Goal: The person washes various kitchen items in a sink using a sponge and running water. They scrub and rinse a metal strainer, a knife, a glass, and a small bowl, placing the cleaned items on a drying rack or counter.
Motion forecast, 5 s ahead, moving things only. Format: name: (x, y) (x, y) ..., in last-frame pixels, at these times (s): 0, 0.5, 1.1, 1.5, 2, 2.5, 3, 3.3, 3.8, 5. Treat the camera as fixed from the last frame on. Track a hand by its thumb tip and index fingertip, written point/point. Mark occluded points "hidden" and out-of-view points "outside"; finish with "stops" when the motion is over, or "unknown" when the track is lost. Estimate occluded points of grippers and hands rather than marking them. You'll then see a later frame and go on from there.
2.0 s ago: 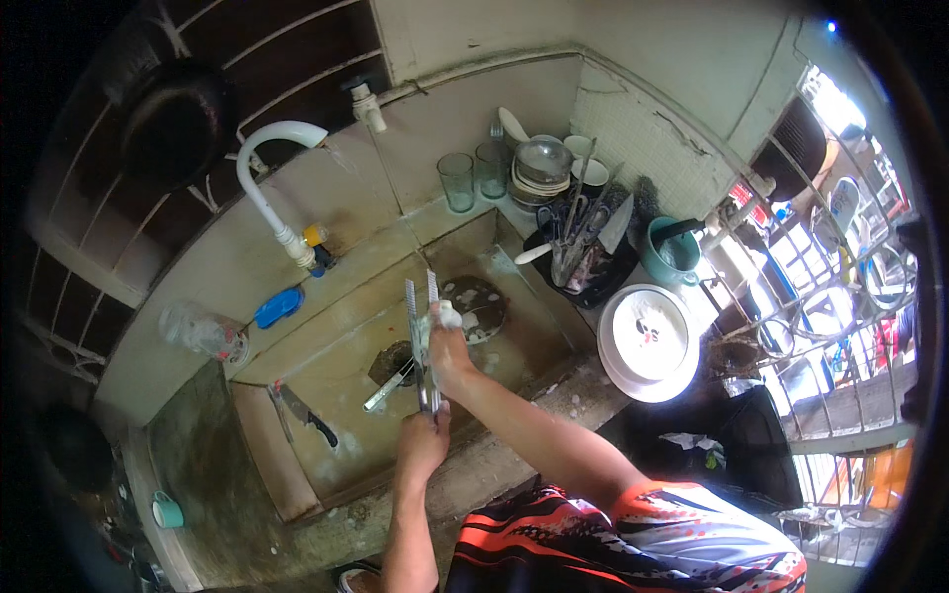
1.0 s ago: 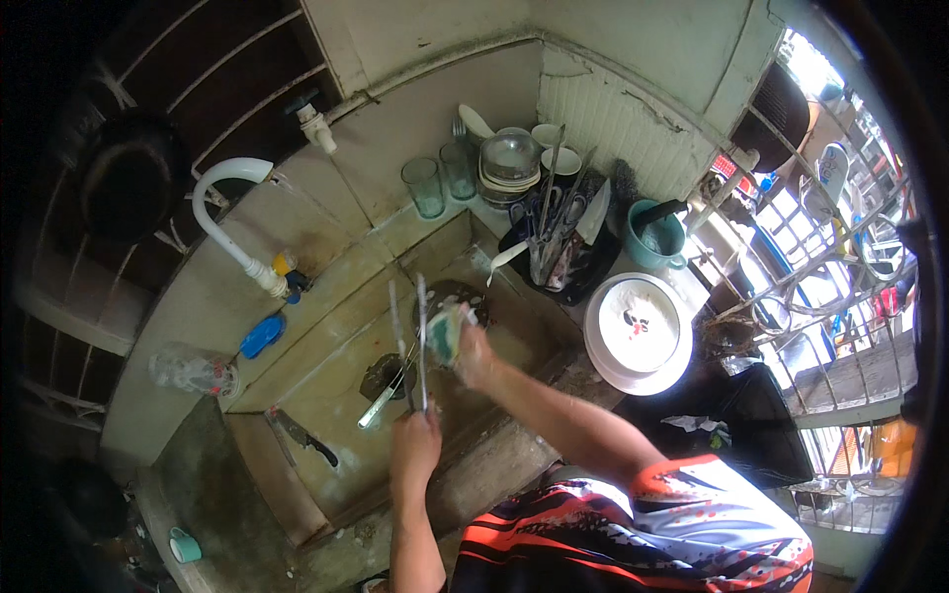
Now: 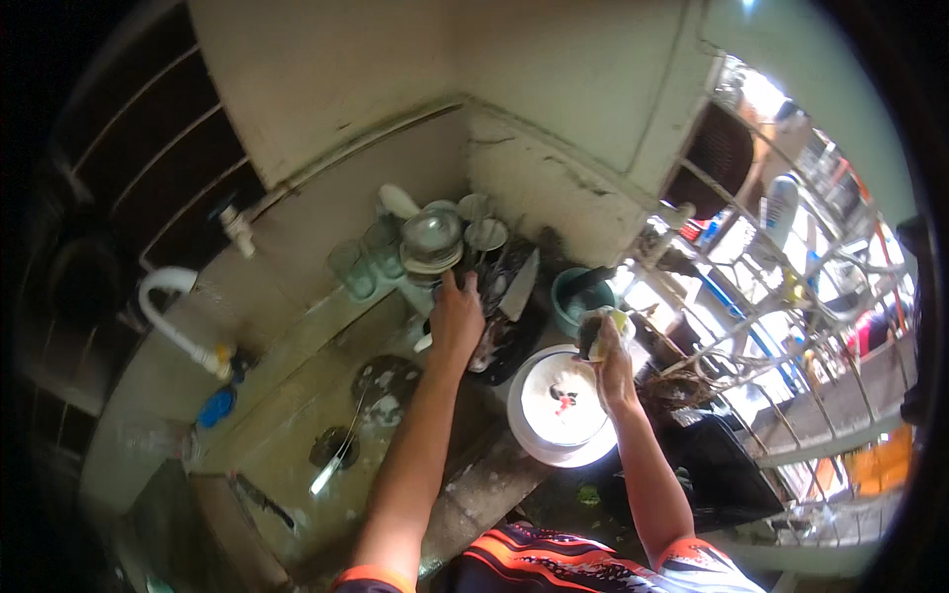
metal tongs: (472, 267) (473, 291) stops
yellow and green sponge: (602, 332) (460, 424) (418, 463) (421, 447) (361, 449) (322, 450) (327, 428) (309, 490) (370, 407) (490, 442)
black-handled knife: (264, 500) (264, 500) (290, 481) (350, 367) (315, 457) (314, 489) (292, 496) (311, 502) (297, 487) (515, 273)
left hand: (477, 290)/(471, 274) (290, 517)/(287, 525) (318, 501)/(322, 499) (349, 396)/(341, 384) (336, 483)/(344, 489) (329, 504)/(341, 518) (310, 524)/(321, 536) (323, 521)/(330, 534) (299, 520)/(295, 518) (509, 310)/(510, 279)
right hand: (612, 319)/(601, 317) (451, 427)/(454, 398) (423, 438)/(409, 442) (416, 436)/(411, 434) (358, 434)/(352, 436) (308, 453)/(306, 459) (315, 444)/(317, 428) (315, 498)/(295, 488) (362, 419)/(363, 408) (480, 455)/(475, 441)

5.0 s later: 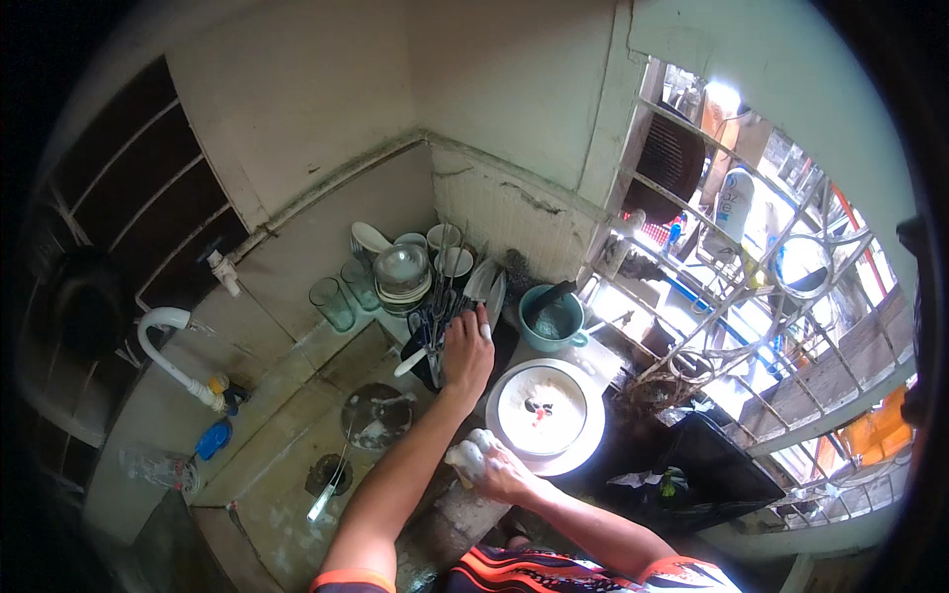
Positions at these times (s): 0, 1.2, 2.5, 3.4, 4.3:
yellow and green sponge: (472, 457) (407, 466) (420, 433) (446, 464) (448, 457)
metal fork: (246, 534) (284, 503) (340, 335) (344, 273) (344, 273)
long-handled metal mesh strainer: (377, 417) (377, 417) (377, 417) (390, 411) (339, 418)
left hand: (479, 332)/(478, 302) (290, 514)/(293, 515) (302, 293)/(316, 294) (368, 441)/(363, 439) (323, 451)/(321, 458)
right hand: (463, 470)/(457, 457) (409, 458)/(406, 443) (413, 434)/(413, 432) (437, 479)/(439, 448) (438, 468)/(445, 446)

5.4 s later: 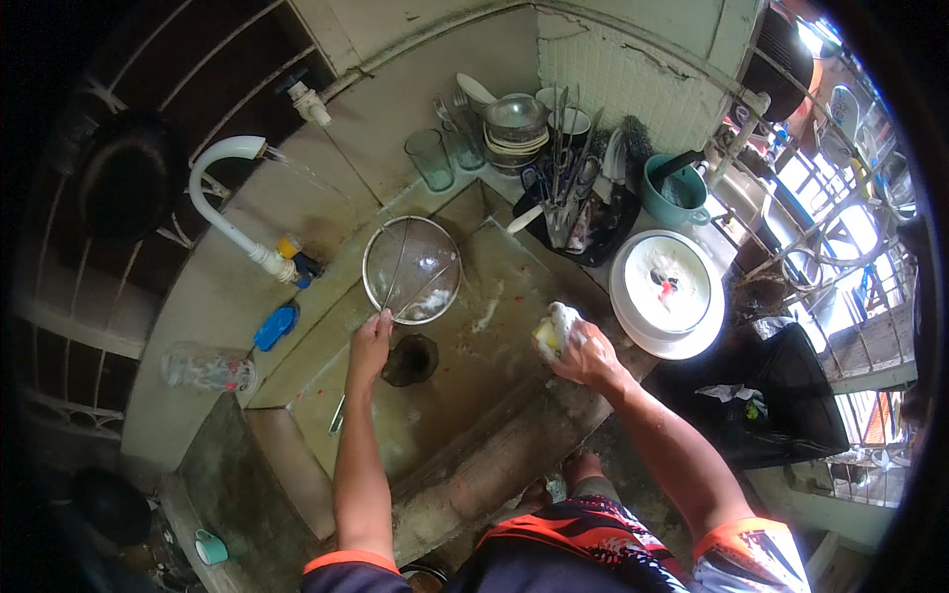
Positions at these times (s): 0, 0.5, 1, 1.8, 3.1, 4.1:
long-handled metal mesh strainer: (412, 270) (380, 279) (375, 243) (362, 241) (400, 203) (384, 194)
left hand: (387, 312)/(387, 330) (362, 334)/(371, 353) (362, 296)/(365, 316) (346, 290)/(347, 311) (375, 237)/(373, 249) (364, 216)/(360, 234)

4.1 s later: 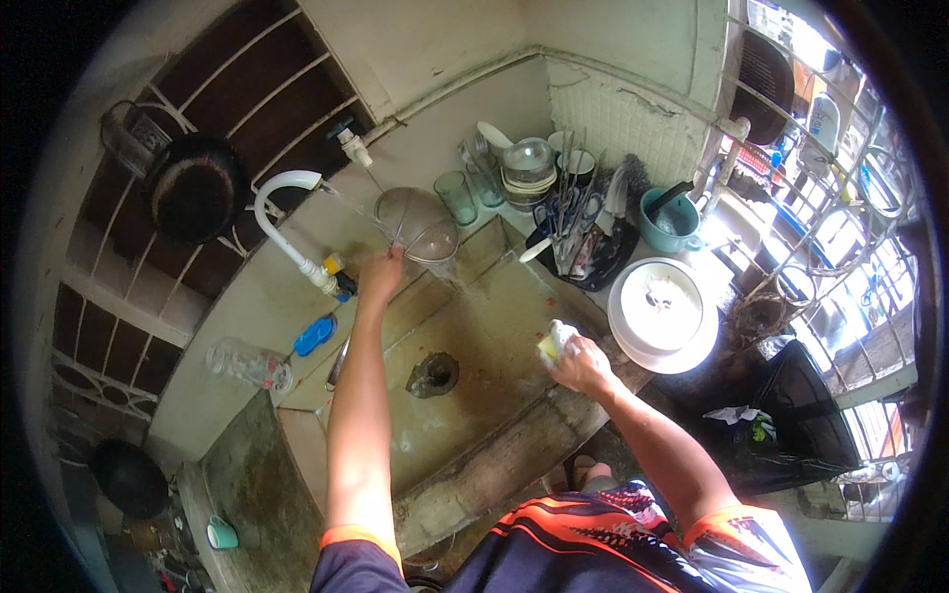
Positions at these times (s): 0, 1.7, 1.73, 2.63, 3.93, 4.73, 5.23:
yellow and green sponge: (556, 344) (556, 349) (556, 349) (557, 343) (511, 301) (450, 341) (460, 362)
long-handled metal mesh strainer: (415, 225) (383, 240) (385, 238) (391, 231) (485, 305) (462, 316) (440, 331)
left hand: (398, 244)/(394, 260) (363, 269)/(368, 292) (365, 265)/(369, 290) (351, 264)/(354, 288) (485, 358)/(478, 342) (461, 371)/(445, 356) (430, 383)/(412, 366)
right hand: (543, 353)/(560, 328) (544, 355)/(559, 329) (543, 355)/(559, 328) (545, 351)/(561, 326) (493, 317)/(504, 304) (457, 344)/(456, 334) (464, 355)/(464, 353)

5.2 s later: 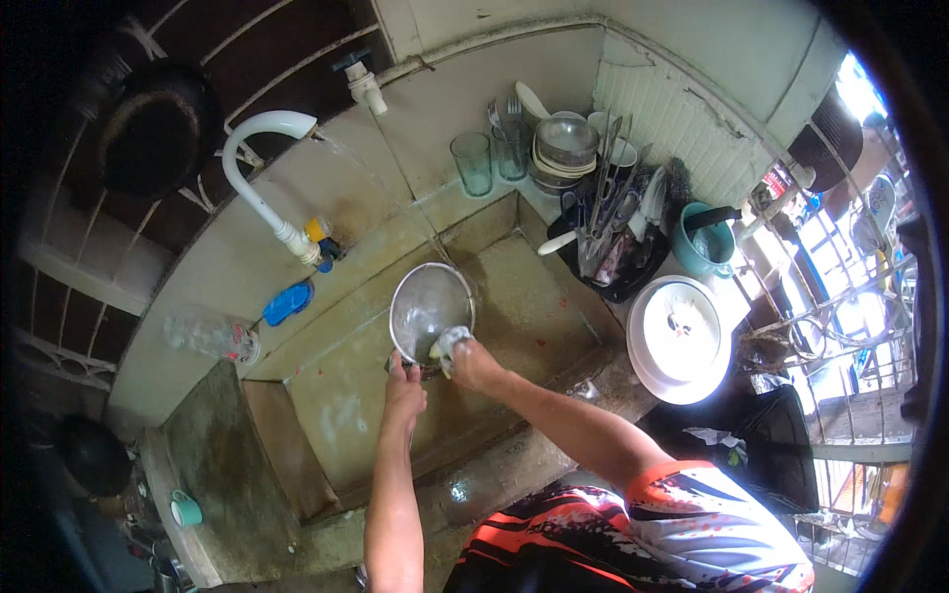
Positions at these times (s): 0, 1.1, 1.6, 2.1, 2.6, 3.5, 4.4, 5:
yellow and green sponge: (449, 347) (452, 279) (474, 307) (472, 278) (423, 306) (442, 298) (445, 270) (449, 263)
long-handled metal mesh strainer: (432, 313) (460, 314) (439, 307) (457, 306) (457, 304) (472, 296) (470, 276) (479, 279)
left hand: (416, 371)/(396, 348) (452, 368)/(443, 350) (433, 365)/(426, 347) (449, 366)/(435, 343) (448, 372)/(435, 345) (465, 367)/(450, 342) (459, 338)/(450, 319) (463, 340)/(460, 330)
right hand: (455, 340)/(454, 337) (446, 319)/(447, 316) (465, 316)/(466, 311) (462, 313)/(460, 305) (448, 321)/(449, 317) (445, 298)/(450, 277) (443, 281)/(453, 261) (439, 303)/(444, 284)

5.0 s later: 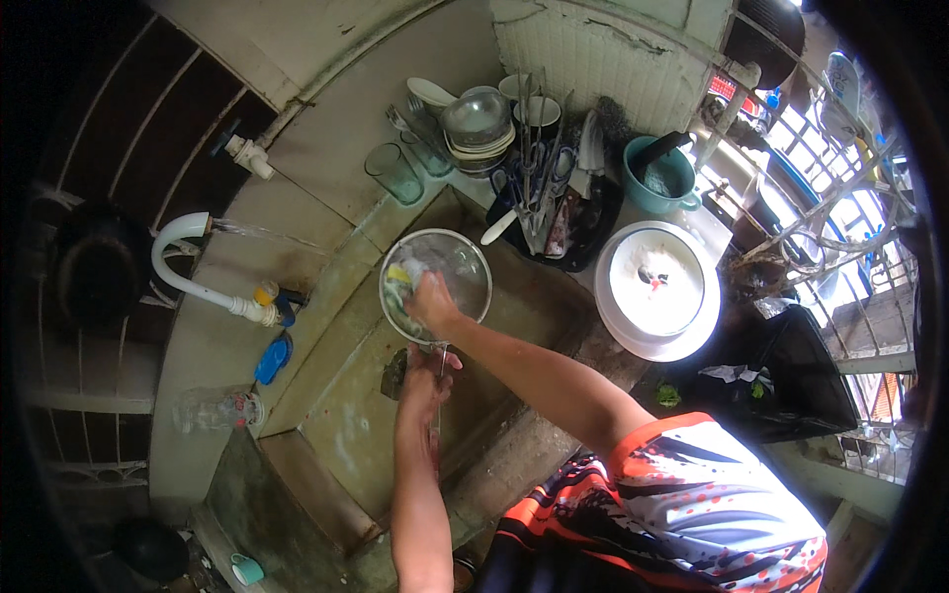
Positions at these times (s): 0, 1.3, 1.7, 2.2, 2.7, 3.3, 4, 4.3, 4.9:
yellow and green sponge: (405, 277) (425, 319) (435, 312) (444, 271) (465, 276) (390, 283) (415, 262) (397, 270) (428, 272)
long-handled metal mesh strainer: (436, 286) (404, 284) (405, 280) (395, 291) (378, 303) (410, 300) (418, 295) (420, 297) (392, 303)
left hand: (437, 350)/(433, 341) (415, 354)/(421, 341) (413, 353)/(421, 350) (413, 356)/(427, 353) (399, 371)/(411, 367) (424, 369)/(434, 363) (431, 368)/(439, 359) (435, 369)/(444, 364) (392, 370)/(381, 359)
right hand: (407, 320)/(407, 300) (437, 335)/(429, 326) (448, 329)/(448, 322) (441, 281)/(436, 273) (458, 277)/(452, 270) (399, 292)/(410, 289) (404, 268)/(411, 261) (389, 284)/(398, 272) (416, 263)/(418, 257)

